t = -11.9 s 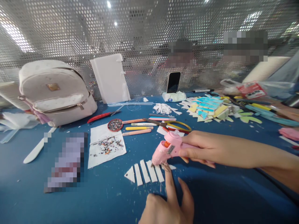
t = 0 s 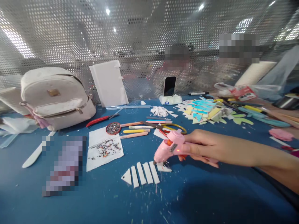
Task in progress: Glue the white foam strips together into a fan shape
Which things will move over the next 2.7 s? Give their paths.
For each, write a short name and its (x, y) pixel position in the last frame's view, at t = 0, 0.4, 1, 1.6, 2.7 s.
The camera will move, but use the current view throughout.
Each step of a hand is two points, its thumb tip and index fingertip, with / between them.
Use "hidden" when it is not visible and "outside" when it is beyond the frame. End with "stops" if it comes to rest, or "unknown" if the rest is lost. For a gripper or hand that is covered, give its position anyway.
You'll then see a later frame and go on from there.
pink hot glue gun: (172, 145) (190, 148) (202, 144) (202, 146) (206, 128)
right hand: (178, 150)/(182, 161) (196, 150)/(197, 165) (211, 145)/(212, 161) (210, 148)/(210, 165) (209, 127)/(208, 145)

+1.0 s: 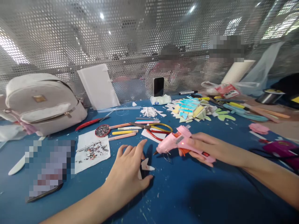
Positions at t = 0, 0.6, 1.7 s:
pink hot glue gun: (179, 141) (179, 143) (184, 125)
left hand: (146, 174)/(148, 143) (143, 167)/(149, 142) (141, 171)/(145, 149)
right hand: (184, 141)/(189, 156) (183, 143)/(186, 160) (185, 124)/(186, 141)

